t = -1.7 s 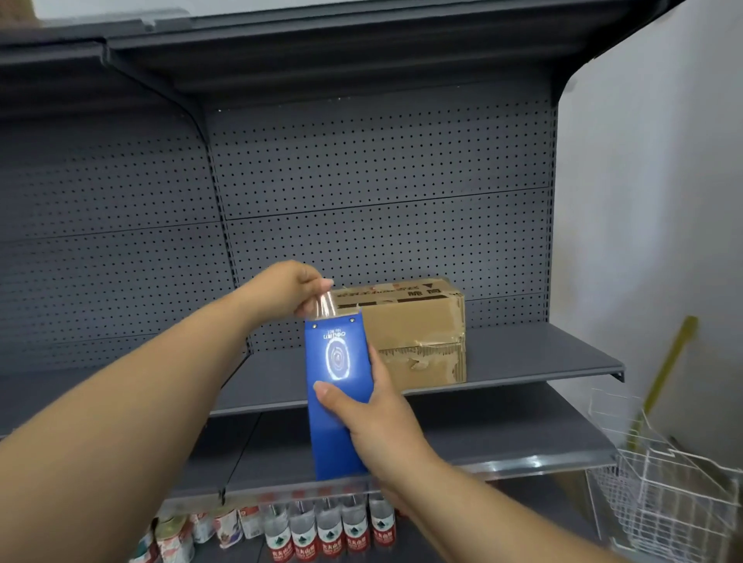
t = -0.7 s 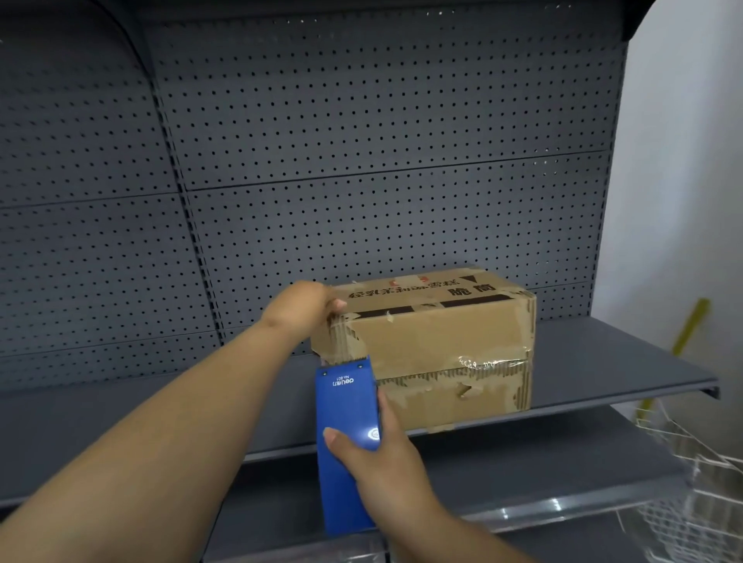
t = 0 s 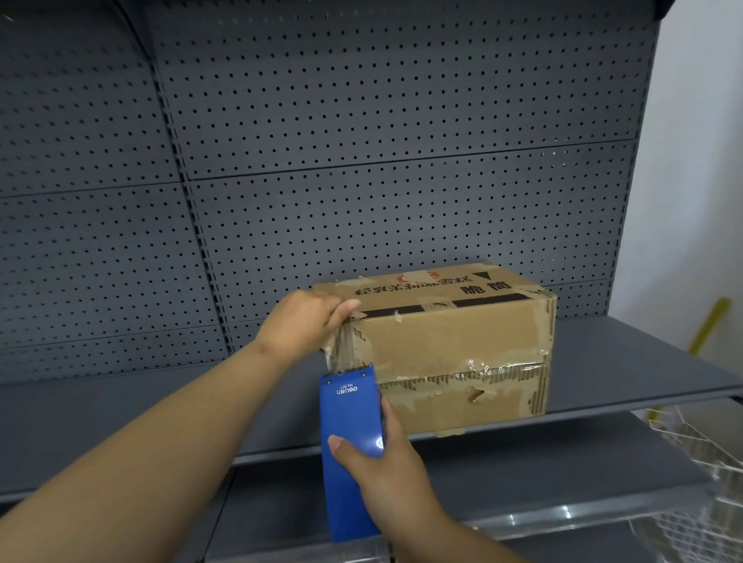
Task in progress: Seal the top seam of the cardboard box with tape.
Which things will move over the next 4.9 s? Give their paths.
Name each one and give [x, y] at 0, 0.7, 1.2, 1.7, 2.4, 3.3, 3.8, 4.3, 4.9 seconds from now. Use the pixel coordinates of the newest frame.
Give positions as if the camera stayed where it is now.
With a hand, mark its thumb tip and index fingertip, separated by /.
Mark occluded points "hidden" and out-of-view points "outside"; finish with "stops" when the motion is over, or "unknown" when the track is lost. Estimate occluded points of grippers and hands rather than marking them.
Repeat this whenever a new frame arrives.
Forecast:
brown cardboard box: [441, 348] [439, 340] [434, 327] [435, 324] [438, 329] [436, 324] [438, 325] [438, 325] [438, 319]
blue tape dispenser: [353, 453] [356, 410] [340, 424] [348, 414] [349, 417] [349, 453] [348, 453] [328, 458] [344, 449]
left hand: [359, 299]/[336, 314] [371, 289]/[375, 282] [369, 267]/[369, 271] [350, 256]/[356, 270] [333, 269]/[312, 264] [351, 251]/[329, 249] [345, 278]/[329, 267] [346, 274]/[329, 264] [346, 282]/[336, 266]
right hand: [330, 431]/[369, 385] [352, 384]/[374, 351] [337, 391]/[378, 368] [340, 378]/[365, 363] [343, 382]/[371, 367] [346, 428]/[384, 405] [342, 422]/[374, 406] [322, 437]/[359, 406] [342, 410]/[376, 393]

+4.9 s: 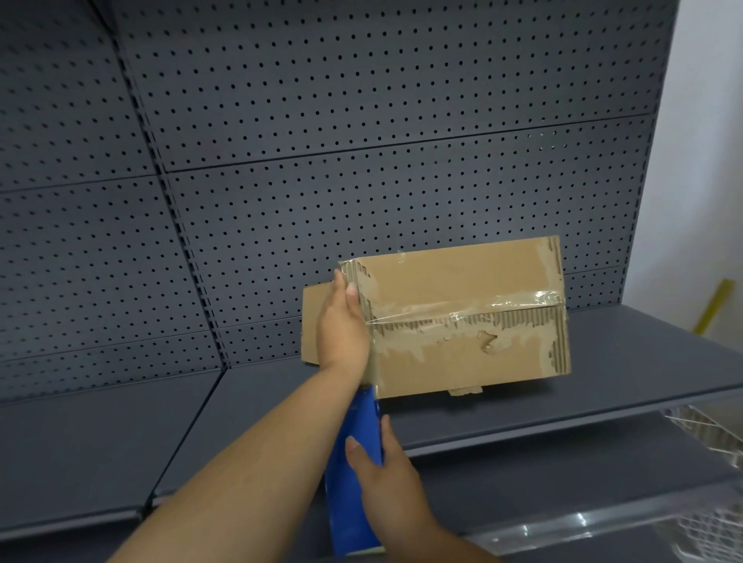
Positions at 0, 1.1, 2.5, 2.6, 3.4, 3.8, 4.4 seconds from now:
brown cardboard box: [450, 318] [451, 313] [444, 308] [446, 309] [452, 313] [449, 310] [460, 333]
blue tape dispenser: [354, 474] [338, 474] [367, 474] [369, 475] [364, 470] [427, 476] [471, 352]
left hand: [348, 282]/[335, 264] [367, 292]/[332, 257] [368, 288]/[334, 254] [368, 289]/[335, 255] [373, 295]/[339, 260] [368, 290]/[335, 255] [365, 302]/[353, 275]
right hand: [350, 430]/[387, 405] [331, 436]/[375, 406] [348, 418]/[356, 427] [350, 418]/[358, 429] [359, 410]/[366, 431] [427, 419]/[424, 446] [471, 312]/[451, 318]

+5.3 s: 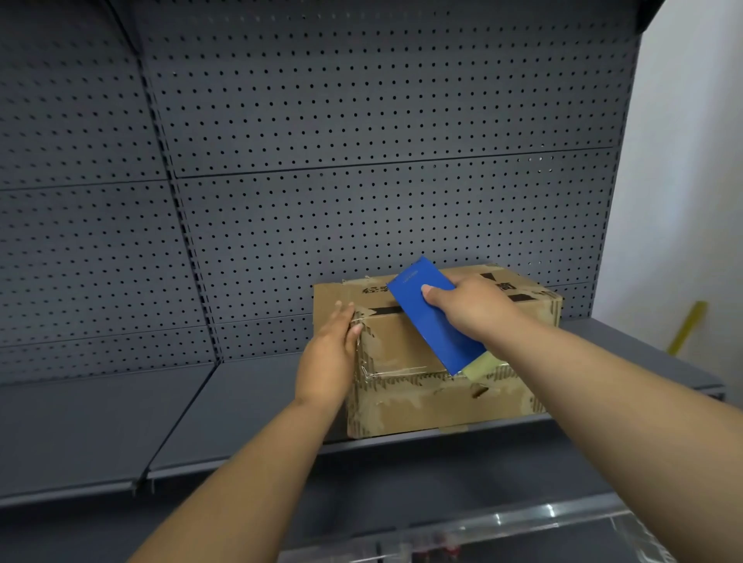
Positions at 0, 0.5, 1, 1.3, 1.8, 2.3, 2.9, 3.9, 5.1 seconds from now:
blue tape dispenser: [442, 319] [441, 319] [438, 300] [439, 292] [440, 294] [439, 311] [436, 320] [523, 211] [686, 392]
left hand: [356, 321]/[349, 295] [374, 398]/[335, 367] [356, 380]/[356, 367] [356, 366]/[331, 361] [359, 374]/[372, 395] [359, 382]/[327, 348] [361, 314]/[328, 287] [471, 71]/[479, 128] [647, 217]/[617, 238]
right hand: [422, 285]/[435, 303] [427, 283]/[432, 300] [424, 264]/[432, 280] [424, 258]/[436, 275] [426, 260]/[435, 279] [427, 275]/[431, 289] [426, 284]/[427, 286] [538, 180]/[523, 144] [703, 352]/[674, 321]

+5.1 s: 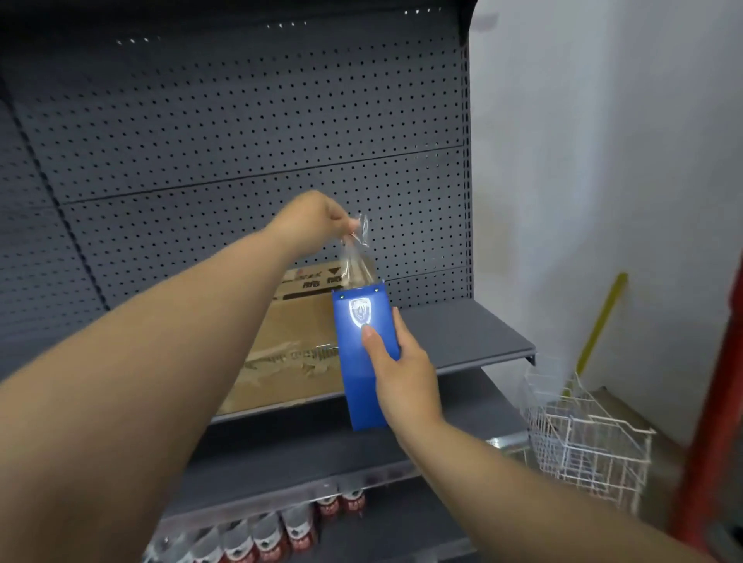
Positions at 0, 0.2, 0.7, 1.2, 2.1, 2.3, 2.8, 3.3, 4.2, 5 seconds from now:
brown cardboard box: [296, 339] [296, 339] [296, 339] [296, 339] [274, 320] [275, 316] [273, 310] stops
blue tape dispenser: [368, 355] [385, 368] [371, 367] [373, 369] [366, 310] [363, 304] [367, 311] [377, 342] [381, 369] [390, 381]
left hand: [363, 222]/[356, 239] [378, 250]/[369, 264] [362, 265]/[354, 278] [352, 284]/[375, 272] [355, 245]/[366, 240] [358, 242]/[359, 250] [359, 237]/[349, 247] [356, 244]/[370, 238] [358, 267]/[352, 259] [362, 297]/[371, 293]
right hand: [364, 325]/[384, 302] [385, 337]/[406, 318] [371, 335]/[394, 322] [371, 336]/[388, 329] [358, 278]/[373, 275] [357, 272]/[371, 268] [377, 283]/[368, 282] [383, 309]/[377, 309] [388, 335]/[378, 339] [393, 335]/[391, 341]

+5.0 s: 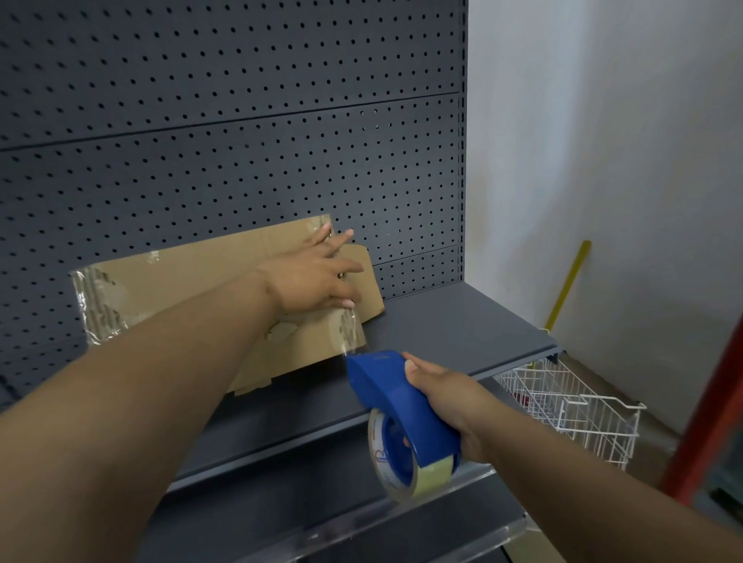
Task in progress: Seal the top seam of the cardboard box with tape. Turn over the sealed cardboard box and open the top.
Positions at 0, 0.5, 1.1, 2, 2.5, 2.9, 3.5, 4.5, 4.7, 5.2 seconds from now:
brown cardboard box: [225, 318] [227, 317] [217, 319] [203, 319] [202, 326] [201, 327] [197, 363] [221, 340] [212, 347] [184, 330]
blue tape dispenser: [404, 420] [412, 417] [396, 400] [422, 319] [438, 327] stops
left hand: [351, 301]/[359, 292] [356, 299]/[342, 297] [354, 301]/[352, 275] [325, 240]/[333, 201] [327, 245]/[334, 207] [321, 245]/[332, 206] [333, 295]/[359, 280] [119, 301]/[135, 324] [89, 287]/[110, 307] [61, 329]/[29, 310]
right hand: [403, 356]/[395, 359] [379, 389]/[406, 346] [352, 385]/[386, 329] [421, 321]/[418, 283] [350, 332]/[352, 322] [373, 327]/[372, 340] [351, 230]/[350, 235] [298, 244]/[305, 267] [292, 235]/[307, 254] [290, 304]/[333, 234]

